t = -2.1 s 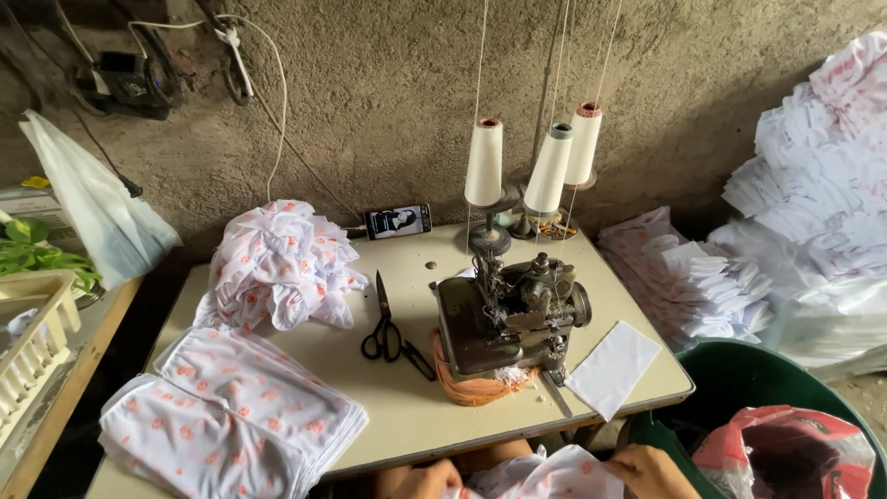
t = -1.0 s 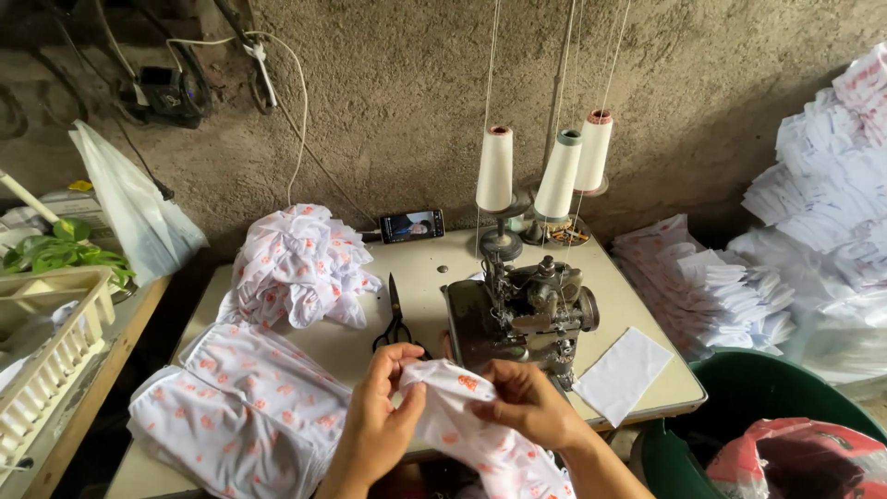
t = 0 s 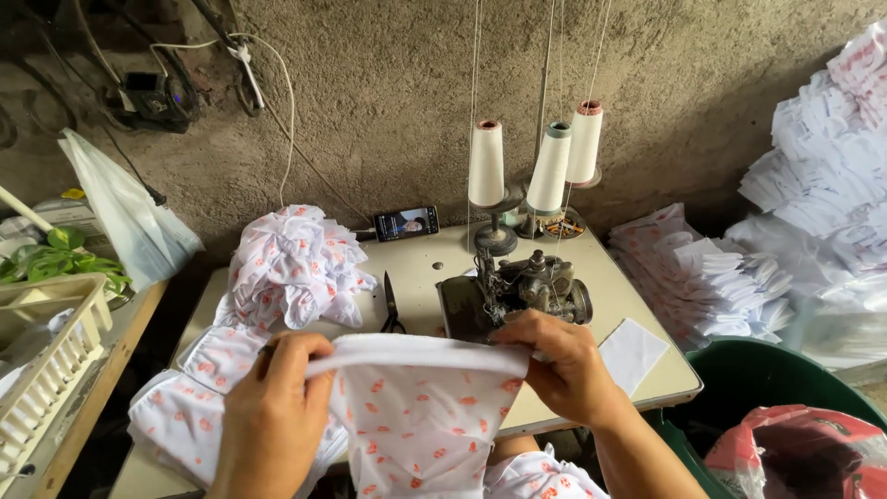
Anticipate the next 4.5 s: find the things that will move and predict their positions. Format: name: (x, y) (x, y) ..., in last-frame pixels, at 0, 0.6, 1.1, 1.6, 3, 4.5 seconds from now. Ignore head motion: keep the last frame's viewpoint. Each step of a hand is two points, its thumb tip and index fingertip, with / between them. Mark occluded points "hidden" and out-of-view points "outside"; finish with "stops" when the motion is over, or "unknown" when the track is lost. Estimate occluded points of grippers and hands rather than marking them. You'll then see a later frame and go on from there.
white baby pants with orange print: (420, 430) (485, 440) (441, 414) (430, 415) (497, 427) (495, 413)
left hand: (324, 361)/(324, 352) (464, 378)/(509, 342) (448, 323)/(452, 316) (388, 316)/(391, 306) (487, 368)/(490, 337) (504, 357)/(501, 334)
right hand: (519, 346)/(498, 336) (483, 334)/(476, 338) (467, 410)/(475, 397) (467, 418)/(456, 418) unknown

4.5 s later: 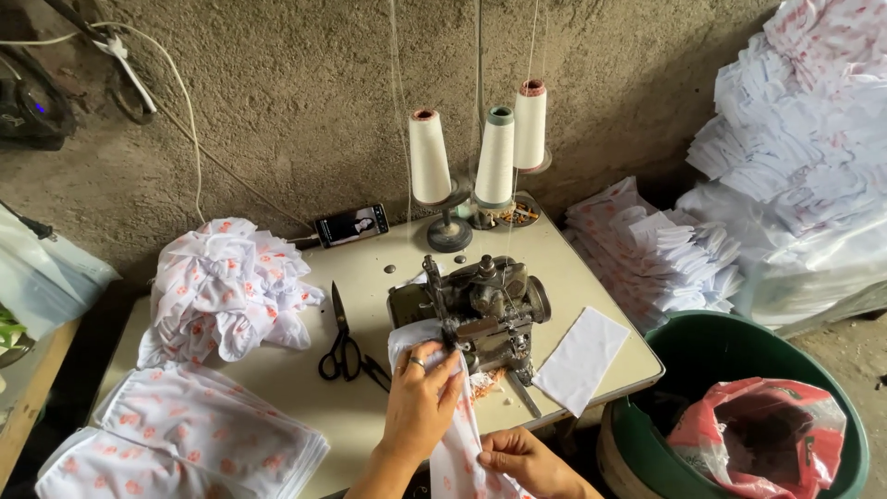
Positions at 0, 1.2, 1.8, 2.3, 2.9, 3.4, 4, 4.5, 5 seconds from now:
white baby pants with orange print: (457, 441) (435, 401) (448, 382) (436, 384) (430, 383) (433, 381) (431, 386) (431, 389) (431, 394)
left hand: (462, 377)/(457, 352) (459, 363)/(416, 301) (466, 466)/(457, 440) (437, 456)/(438, 423) (429, 433)/(446, 401) (387, 370)/(371, 347) (456, 465)/(461, 463) (454, 479)/(443, 469) (504, 494)/(495, 498)
right hand: (478, 455)/(486, 474) (472, 407)/(466, 410) (534, 462)/(527, 444) (495, 448)/(473, 439) (487, 447)/(456, 454) (508, 455)/(503, 452) (496, 475)/(494, 459) (517, 478)/(520, 478) outside/(511, 498)

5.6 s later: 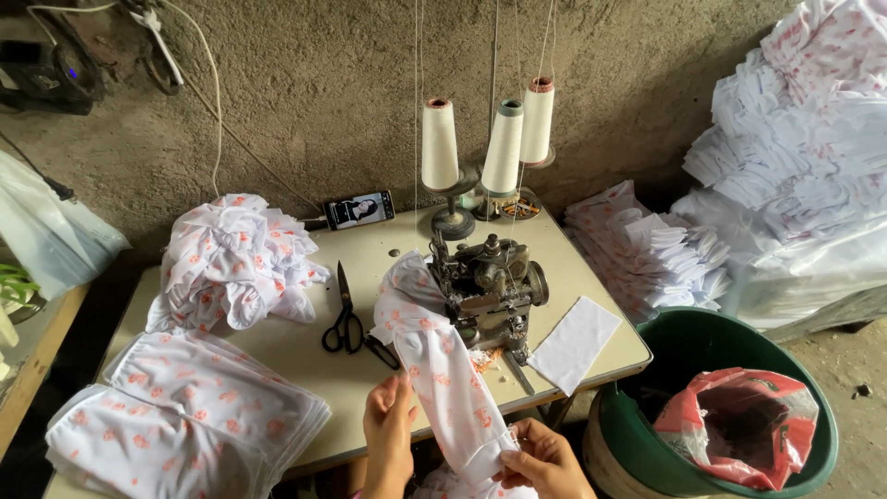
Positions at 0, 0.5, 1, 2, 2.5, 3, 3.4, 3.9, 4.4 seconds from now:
white baby pants with orange print: (432, 358) (432, 353) (431, 352) (420, 335) (425, 333) (422, 325) (415, 312) (429, 324) (422, 309)
left hand: (406, 376)/(395, 388) (405, 345)/(405, 356) (395, 343)/(399, 350) (462, 351)/(449, 329) (467, 352)/(456, 328) (464, 355)/(456, 332) (462, 349)/(459, 330) (425, 305)/(417, 280) (405, 265)/(402, 276)
right hand: (503, 449)/(507, 443) (491, 455)/(495, 450) (497, 454)/(498, 453) (512, 461)/(504, 444) (493, 459)/(488, 435) (465, 423)/(468, 425) (464, 395)/(476, 395) (460, 364)/(456, 351) (459, 352)/(455, 327)

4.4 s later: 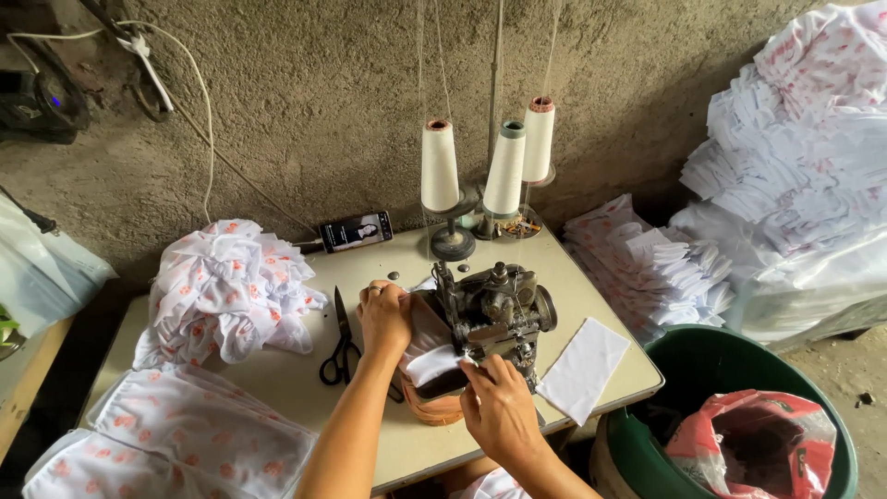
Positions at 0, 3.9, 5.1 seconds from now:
white baby pants with orange print: (427, 340) outside (151, 486)
left hand: (408, 293)/(404, 303) outside unknown
right hand: (468, 386)/(463, 359) (313, 393)/(296, 368) (491, 490)/(495, 472)

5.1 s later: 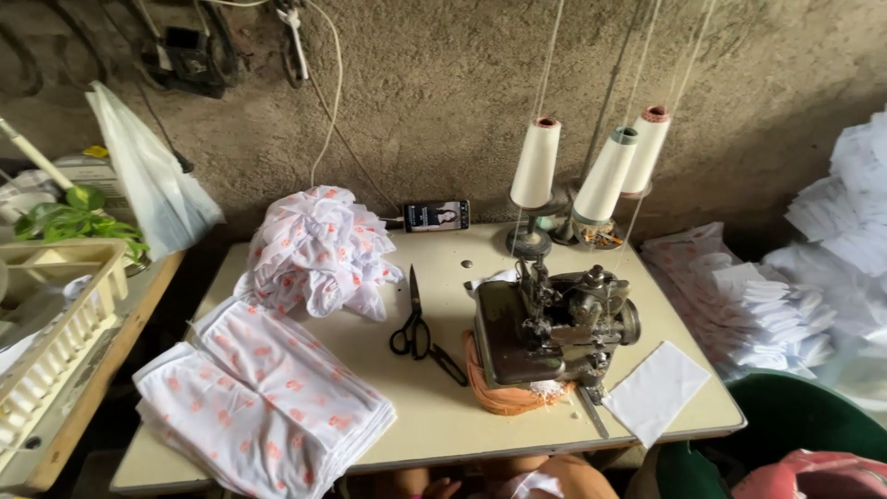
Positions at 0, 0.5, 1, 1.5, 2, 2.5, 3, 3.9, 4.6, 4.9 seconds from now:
white baby pants with orange print: (527, 487) (543, 487) (565, 488) (494, 456) (520, 477) (549, 481) (508, 454) (475, 431) (506, 424) (517, 443)

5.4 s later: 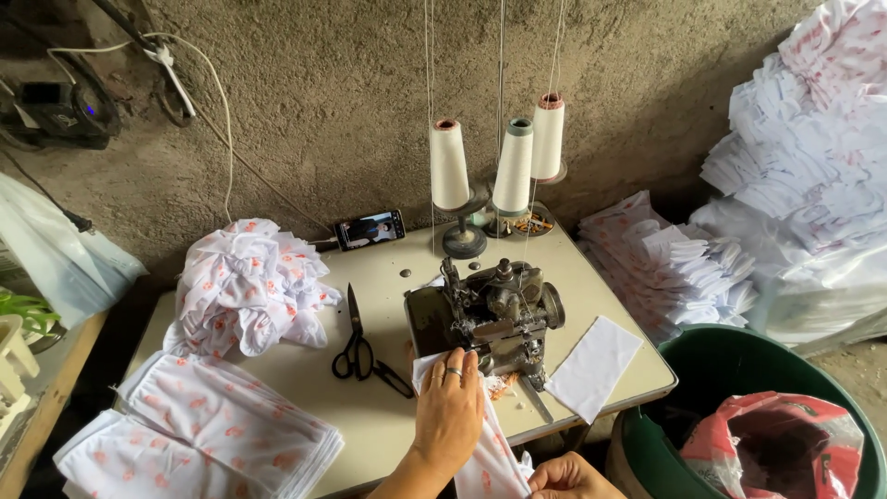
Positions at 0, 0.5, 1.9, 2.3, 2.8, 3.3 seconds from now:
white baby pants with orange print: (488, 450) (488, 445) (461, 408) (459, 404) (456, 381) (466, 393)
left hand: (482, 384)/(471, 350) (468, 382)/(474, 349) (480, 380)/(473, 358) (477, 374)/(473, 359) (482, 452)/(465, 462) (439, 472)/(423, 494)
right hand: (532, 492)/(522, 492) (532, 494)/(524, 493) (485, 406)/(487, 412) (483, 389)/(486, 400) (497, 433)/(485, 435) (543, 473)/(535, 462)

